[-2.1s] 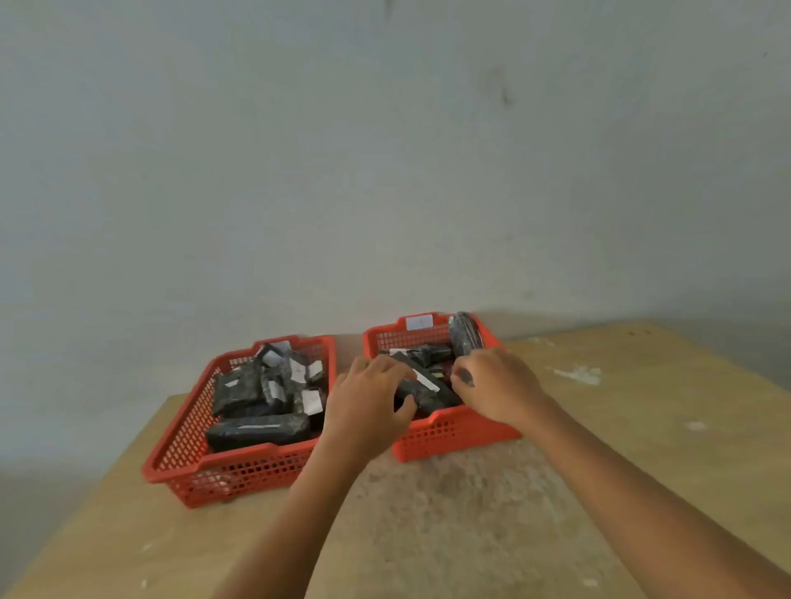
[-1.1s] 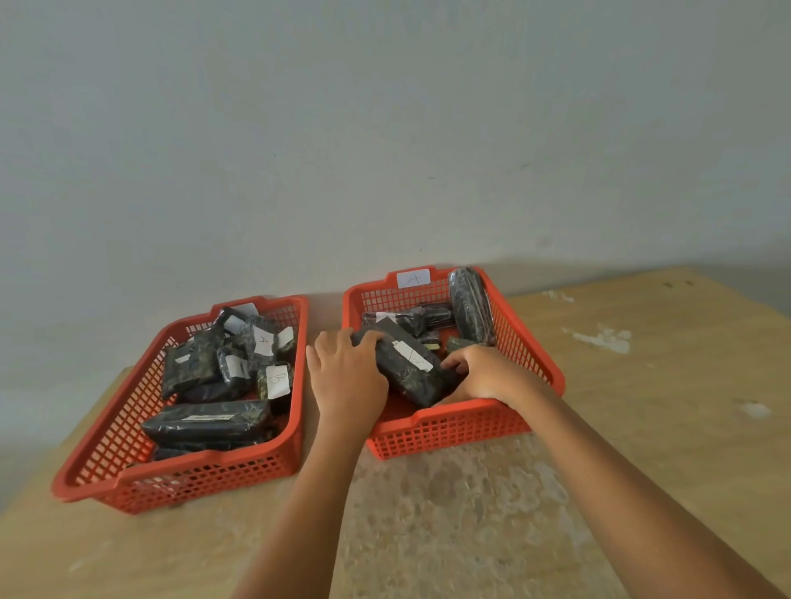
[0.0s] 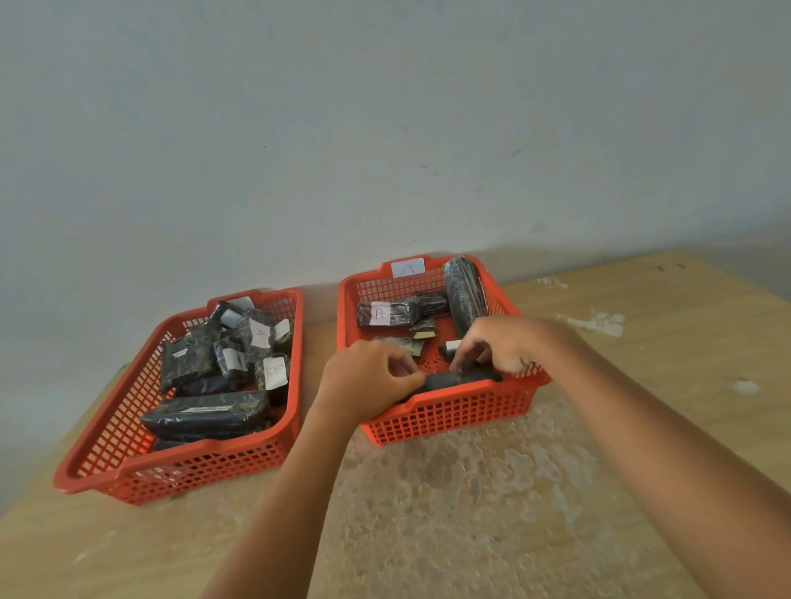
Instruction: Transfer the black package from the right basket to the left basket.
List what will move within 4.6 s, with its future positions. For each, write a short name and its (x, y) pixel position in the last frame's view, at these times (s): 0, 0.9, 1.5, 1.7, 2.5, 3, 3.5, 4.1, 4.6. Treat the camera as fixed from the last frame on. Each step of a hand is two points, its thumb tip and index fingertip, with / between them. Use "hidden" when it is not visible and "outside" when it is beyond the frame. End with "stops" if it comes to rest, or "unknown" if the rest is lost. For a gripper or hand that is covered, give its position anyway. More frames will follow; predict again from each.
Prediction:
large flat black package: (452, 380) (412, 390) stops
small black package labeled B: (452, 350) (459, 349) (299, 315) (269, 365) (272, 379) stops
tiny black package with white label: hidden (373, 365) (373, 365) (373, 365) (380, 366) (383, 366) (377, 350) (303, 305) (292, 319)
left hand: (424, 369)/(413, 375) (398, 304)/(403, 312) (297, 308)/(291, 300) (271, 350)/(262, 345) (390, 367)/(367, 348) (361, 343)/(365, 333) (359, 353)/(358, 328) (316, 304)/(299, 285) (336, 311)/(340, 283)
right hand: (506, 356)/(450, 367) (461, 365)/(455, 335) (381, 349)/(373, 329) (392, 359)/(377, 354) (437, 349)/(420, 338) (439, 351)/(418, 330) (440, 353)/(419, 332) (393, 357)/(383, 354) (434, 345)/(420, 343)

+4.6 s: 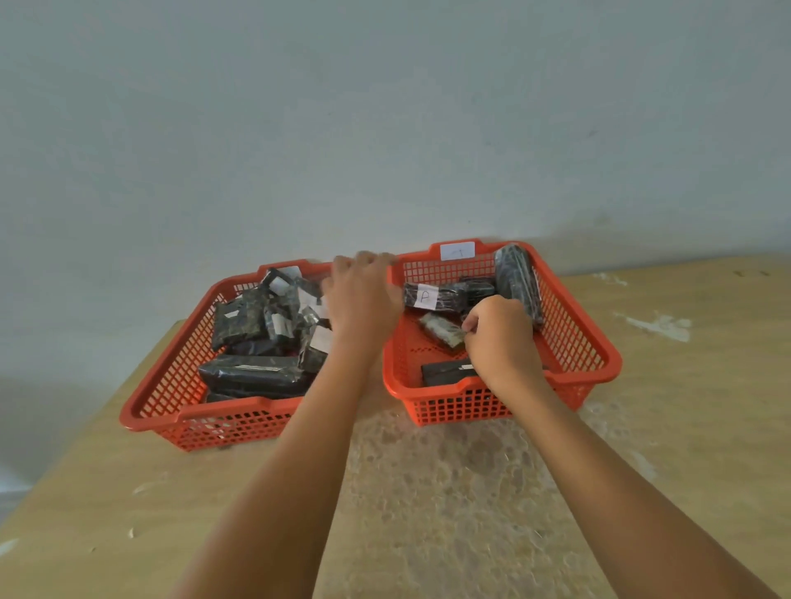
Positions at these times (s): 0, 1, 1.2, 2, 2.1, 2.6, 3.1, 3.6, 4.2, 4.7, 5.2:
tiny black package with white label: (341, 290) (317, 314) stops
yellow-edged package labeled B: (441, 330) (451, 288) (469, 293) (461, 311) (461, 299) (266, 296) (270, 342) stops
small black and yellow package labeled B: (476, 322) (476, 322) (476, 322) (476, 322) (476, 322) (476, 322) (476, 322) (477, 324) (471, 303) (456, 274) (427, 267)
left hand: (386, 286)/(392, 259) (424, 288)/(434, 266) (434, 276)/(448, 262) (453, 306)/(471, 293) (458, 295)/(465, 272) (254, 292)/(261, 282) (362, 302)/(373, 286) (416, 304)/(445, 277) (433, 313)/(450, 285) (443, 271)/(440, 259) (422, 250)/(420, 244)
right hand: (484, 330)/(469, 327) (501, 323)/(501, 288) (484, 317)/(494, 275) (527, 330)/(510, 309) (492, 320)/(488, 312) (387, 346)/(379, 351) (474, 300)/(461, 298) (471, 339)/(467, 311) (494, 296)/(484, 297) (512, 266)/(502, 265) (481, 308)/(463, 302)

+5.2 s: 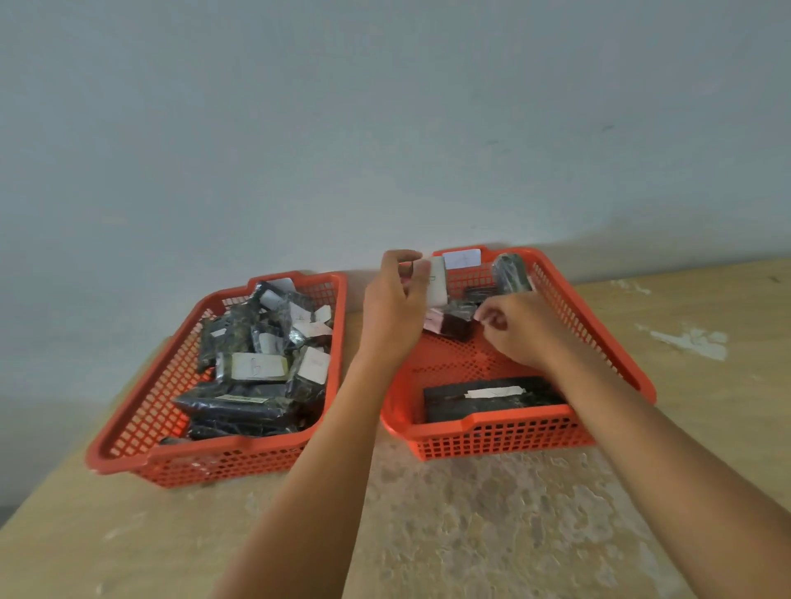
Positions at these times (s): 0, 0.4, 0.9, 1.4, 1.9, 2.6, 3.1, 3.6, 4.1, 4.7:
small black and yellow package labeled B: (431, 282) (310, 307) (323, 319) stops
black roll package labeled A: (512, 274) (512, 274) (528, 297) (510, 292) (511, 355) stops
oblong black package with A label band: (447, 322) (447, 322) (447, 322) (447, 322) (447, 322) (452, 310) (453, 317) (452, 322) (451, 311) (450, 288)
short black package labeled A: (480, 295) (480, 295) (480, 295) (480, 295) (480, 295) (486, 299) (485, 303) (494, 312) (498, 302) (493, 299)
left hand: (425, 263)/(422, 256) (304, 302)/(300, 283) (465, 326)/(468, 302) (518, 335)/(485, 305) (460, 338)/(496, 342) (440, 316)/(445, 287) (434, 331)/(438, 311) (439, 348)/(438, 317) (439, 325)/(441, 304) (431, 311)/(446, 290)
right hand: (492, 325)/(472, 317) (453, 349)/(440, 346) (530, 346)/(561, 313) (537, 343)/(508, 313) (570, 279)/(552, 261) (513, 311)/(501, 282) (478, 324)/(497, 296) (482, 331)/(490, 313) (516, 318)/(500, 299) (484, 303)/(483, 299)

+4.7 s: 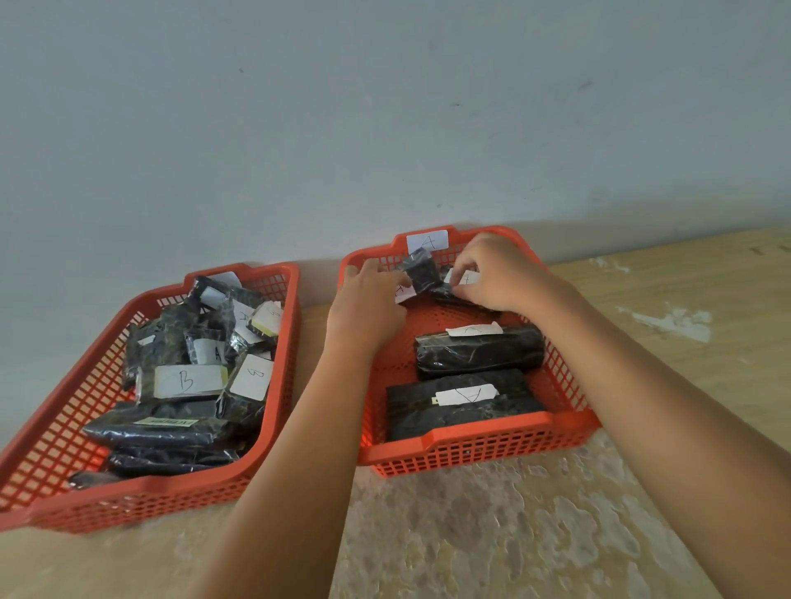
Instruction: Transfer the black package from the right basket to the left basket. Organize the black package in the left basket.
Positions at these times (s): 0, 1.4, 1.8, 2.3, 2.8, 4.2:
small black package labeled B: (247, 385) (223, 386) (162, 399) (191, 398) (222, 397) (242, 421)
narrow black package labeled A: (241, 314) (241, 314) (241, 314) (241, 314) hidden (403, 314)
left hand: (392, 303)/(408, 278) (145, 394)/(145, 382) (136, 411)/(145, 395) (102, 407)/(110, 368) (242, 310)/(231, 280) (187, 323)/(191, 297)
right hand: (449, 292)/(448, 287) (203, 421)/(221, 353) (206, 420)/(170, 415) (188, 407)/(199, 398) (232, 403)/(228, 379) (405, 311)/(408, 317)

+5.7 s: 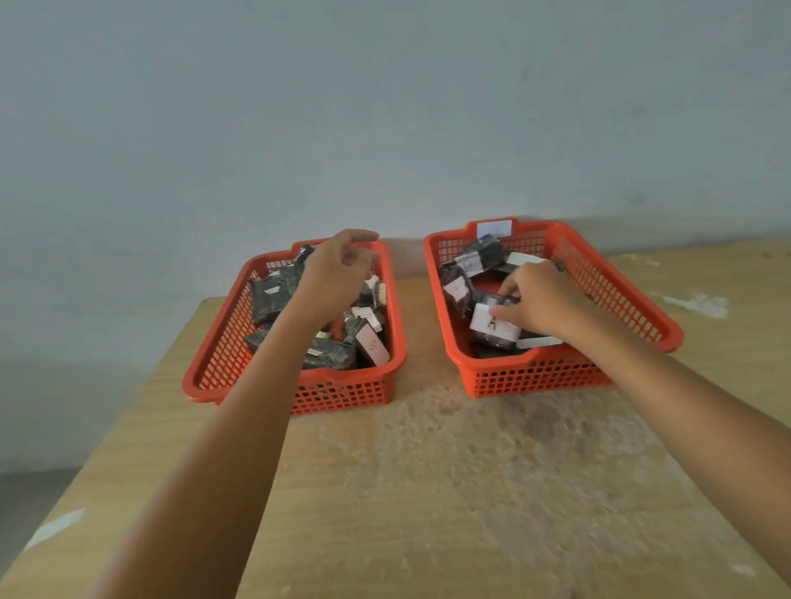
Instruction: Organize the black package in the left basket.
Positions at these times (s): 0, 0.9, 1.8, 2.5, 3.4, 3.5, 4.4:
square flat black package labeled A: (274, 295) (274, 295) (274, 295) (274, 295) (276, 284) (262, 255) (296, 248)
left hand: (364, 252)/(377, 236) (258, 299)/(263, 280) (330, 294)/(332, 284) (335, 318)/(334, 299) (289, 304)/(260, 251) (274, 279)/(259, 250) (262, 235)/(271, 218)
right hand: (493, 304)/(501, 306) (376, 297)/(375, 279) (372, 311)/(353, 296) (379, 290)/(358, 277) (341, 274)/(324, 256) (347, 282)/(331, 257) (312, 259)/(317, 243)

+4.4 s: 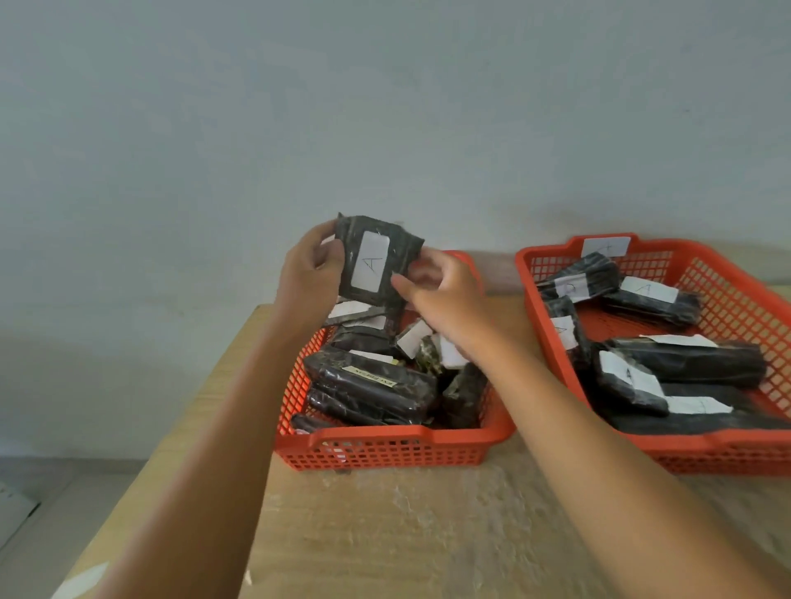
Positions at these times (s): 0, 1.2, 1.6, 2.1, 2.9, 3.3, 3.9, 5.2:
square flat black package labeled A: (373, 261) (615, 313) stops
slim black package with white label: (384, 277) (384, 277) (384, 277) (384, 277) (379, 278) (380, 280) (406, 266) (406, 266)
long black package with yellow strip: (371, 380) (371, 380) (371, 380) (371, 380) (371, 380) (371, 380) (371, 380) (342, 324)
left hand: (333, 243)/(343, 223) (331, 278)/(344, 255) (324, 280)/(344, 267) (341, 329)/(353, 294) (348, 314)/(356, 282) (348, 315)/(357, 287) (341, 296)/(354, 278) (332, 313)/(313, 294)
right hand: (391, 275)/(397, 255) (463, 258)/(476, 286) (373, 343)/(400, 327) (359, 359)/(396, 308) (401, 324)/(396, 290) (386, 315)/(395, 309) (357, 310)/(363, 314) (370, 336)/(369, 337)

